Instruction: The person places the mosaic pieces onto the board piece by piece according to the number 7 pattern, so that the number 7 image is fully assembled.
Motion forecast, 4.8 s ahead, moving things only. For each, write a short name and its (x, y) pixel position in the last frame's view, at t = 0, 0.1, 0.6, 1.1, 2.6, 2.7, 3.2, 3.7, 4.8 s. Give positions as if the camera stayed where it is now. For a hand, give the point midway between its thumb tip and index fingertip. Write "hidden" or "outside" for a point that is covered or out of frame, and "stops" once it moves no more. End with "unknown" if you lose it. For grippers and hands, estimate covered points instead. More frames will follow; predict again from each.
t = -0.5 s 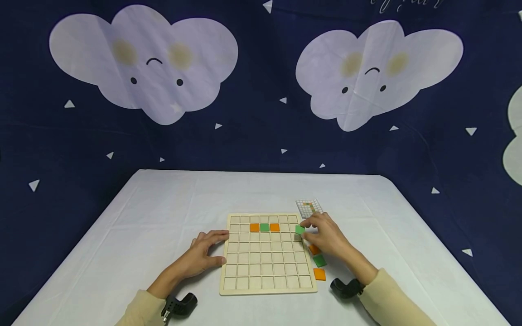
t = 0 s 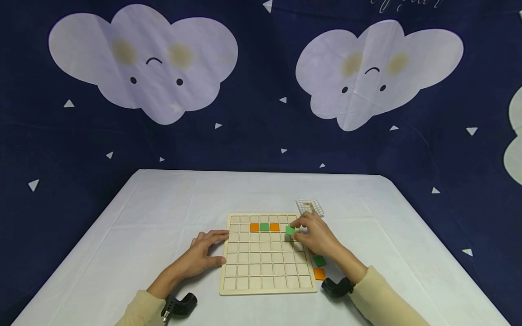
green square mosaic tile: (290, 231) (288, 231) (280, 231) (276, 232) stops
right hand: (292, 232) (290, 233) (281, 233) (277, 232) (276, 236) (276, 236) (279, 232) (286, 230) (313, 241)

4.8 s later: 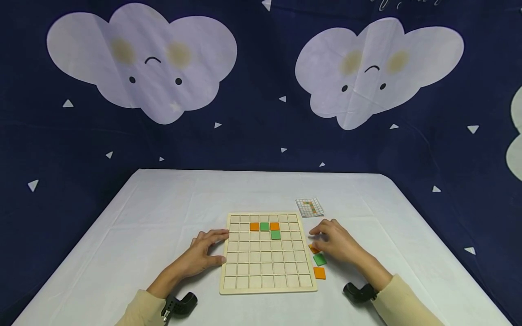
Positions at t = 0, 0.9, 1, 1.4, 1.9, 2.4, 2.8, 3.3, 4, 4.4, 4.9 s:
orange square mosaic tile: (314, 249) (314, 249) (314, 249) (315, 248) (314, 247) (312, 244) (308, 241) (299, 241) (286, 242) (280, 242) (277, 244)
right hand: (313, 240) (320, 246) (319, 247) (317, 248) (314, 249) (313, 246) (309, 242) (301, 242) (287, 244) (281, 244) (278, 245)

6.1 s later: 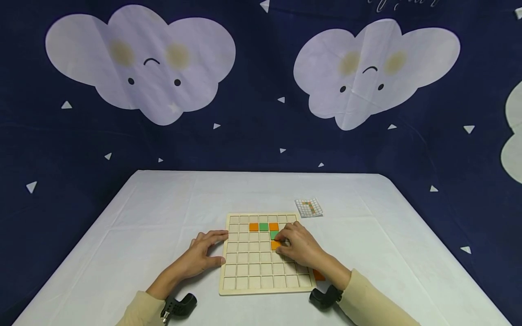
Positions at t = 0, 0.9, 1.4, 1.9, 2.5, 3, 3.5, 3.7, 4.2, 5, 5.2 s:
green square mosaic tile: (318, 262) (318, 262) (318, 262) (318, 262) (318, 262) (317, 262) (317, 261) (316, 260) (314, 257) (308, 247) (304, 247)
right hand: (277, 246) (288, 239) (298, 240) (306, 249) (314, 259) (319, 262) (316, 263) (316, 262) (315, 259) (309, 249) (305, 249)

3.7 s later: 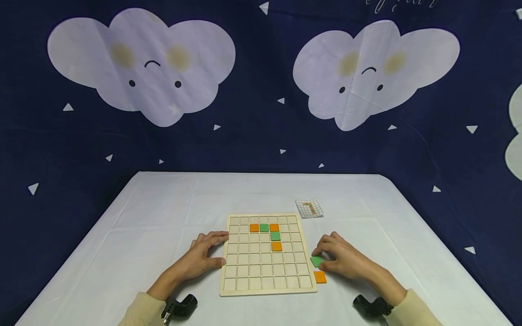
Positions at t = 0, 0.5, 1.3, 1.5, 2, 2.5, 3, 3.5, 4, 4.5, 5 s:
green square mosaic tile: (316, 261) (315, 258) (309, 248) (305, 248) (292, 250) (282, 254) (278, 256) stops
right hand: (317, 263) (315, 260) (309, 250) (305, 250) (292, 253) (283, 256) (278, 257) (278, 259) (278, 258) (282, 255) (292, 252)

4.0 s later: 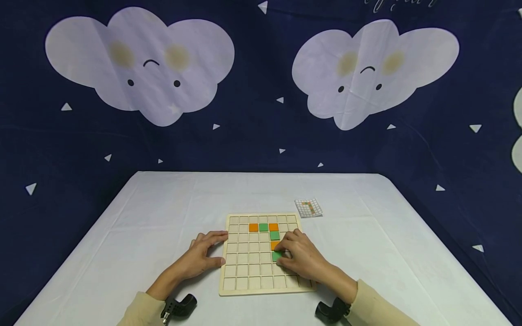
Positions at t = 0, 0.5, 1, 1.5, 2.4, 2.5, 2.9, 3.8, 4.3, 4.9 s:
orange square mosaic tile: (319, 277) (319, 277) (319, 277) (319, 277) (319, 277) (319, 277) (320, 276) (319, 274) (317, 269) (300, 262)
right hand: (277, 258) (281, 255) (292, 251) (302, 256) (316, 274) (317, 276) (319, 278) (319, 277) (317, 271) (300, 264)

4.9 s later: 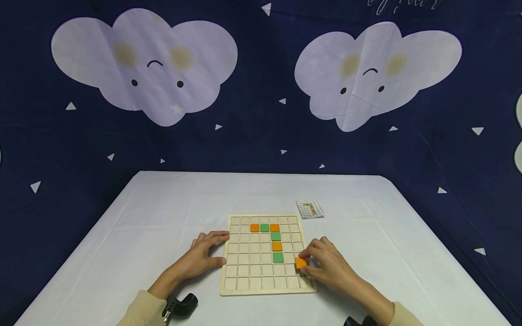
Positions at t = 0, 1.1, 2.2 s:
orange square mosaic tile: (301, 263) (282, 267) (279, 270)
right hand: (301, 265) (282, 269) (279, 272)

